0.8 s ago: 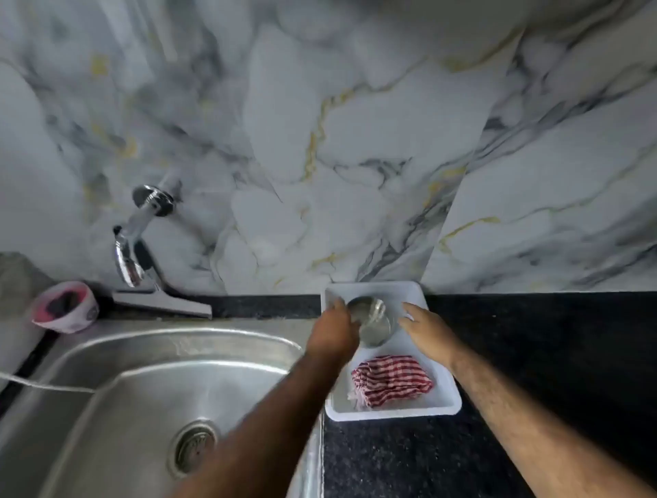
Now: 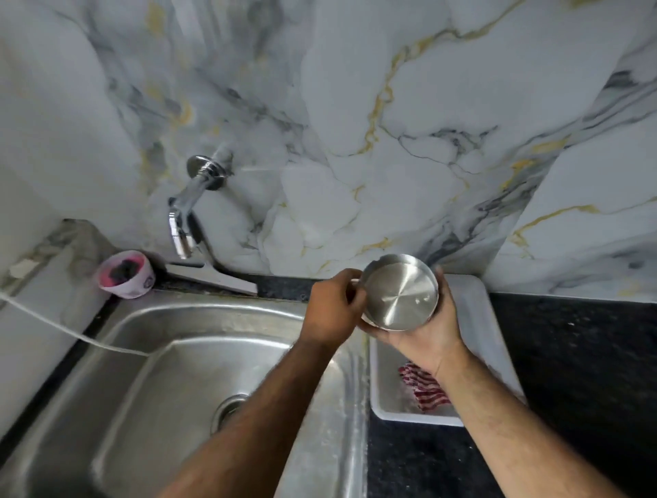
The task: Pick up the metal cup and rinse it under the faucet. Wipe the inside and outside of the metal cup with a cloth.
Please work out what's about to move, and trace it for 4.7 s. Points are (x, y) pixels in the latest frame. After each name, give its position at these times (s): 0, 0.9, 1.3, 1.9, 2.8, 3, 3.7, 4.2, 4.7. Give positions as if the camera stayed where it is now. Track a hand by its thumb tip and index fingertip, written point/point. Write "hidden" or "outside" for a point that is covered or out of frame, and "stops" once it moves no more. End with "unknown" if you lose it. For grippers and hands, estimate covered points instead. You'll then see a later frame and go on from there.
round metal cup: (398, 294) (212, 280) (197, 282) (207, 342) (452, 308) (502, 318) (391, 321) (260, 306) (231, 293)
red and white checked cloth: (423, 386) (423, 386) (423, 386) (423, 386) (423, 386) (461, 383) (394, 291) (268, 276) (241, 287)
chrome faucet handle: (174, 211) (184, 216) (181, 221) (180, 223) (178, 218) stops
left hand: (364, 282)/(366, 280) (200, 230)/(183, 227) (205, 233)/(189, 234) (207, 228)/(174, 238) (410, 374)/(417, 359) (468, 398)/(470, 369) (383, 306)/(393, 291) (251, 290)/(251, 285) (208, 306)/(216, 297)
right hand: (430, 268)/(380, 274) (230, 255)/(188, 266) (212, 256)/(172, 266) (181, 346)/(203, 312) (486, 295)/(430, 283) (541, 303)/(475, 292) (407, 282)/(372, 283) (272, 263)/(243, 271) (238, 261)/(218, 267)

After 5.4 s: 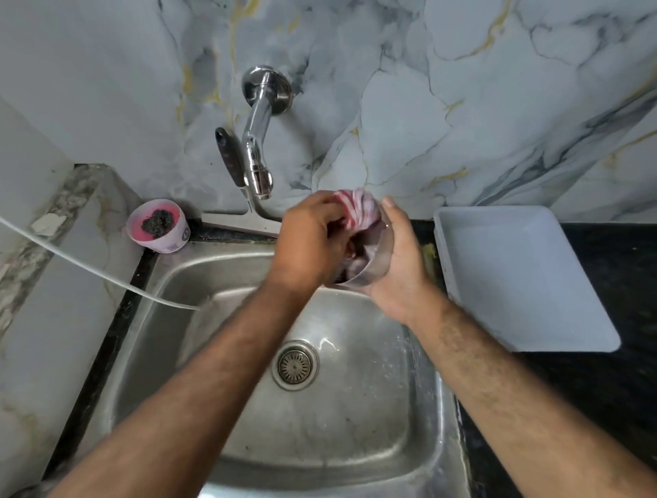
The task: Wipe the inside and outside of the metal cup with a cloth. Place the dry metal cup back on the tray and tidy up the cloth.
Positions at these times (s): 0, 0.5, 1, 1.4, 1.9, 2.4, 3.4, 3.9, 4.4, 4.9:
round metal cup: (365, 246) (387, 226) (388, 237) (376, 236) (363, 235) (356, 253) (424, 234) (487, 234) (485, 245) (541, 230)
red and white checked cloth: (355, 216) (369, 203) (349, 207) (392, 190) (433, 242) (351, 306) (407, 245) (406, 246) (399, 262) (488, 237)
left hand: (348, 230)/(346, 224) (363, 214)/(357, 221) (345, 191)/(357, 194) (401, 219)/(386, 213) (413, 262)/(404, 250) (354, 264)/(362, 257) (425, 217)/(432, 220) (420, 246)/(408, 238) (417, 263)/(382, 239) (494, 239)/(479, 218)
right hand: (379, 204)/(339, 215) (410, 182)/(367, 194) (426, 207)/(405, 213) (399, 208)/(385, 223) (398, 246)/(394, 238) (393, 205)/(362, 210) (425, 200)/(392, 206) (521, 211)/(494, 212) (515, 231)/(505, 239) (511, 248)/(491, 238)

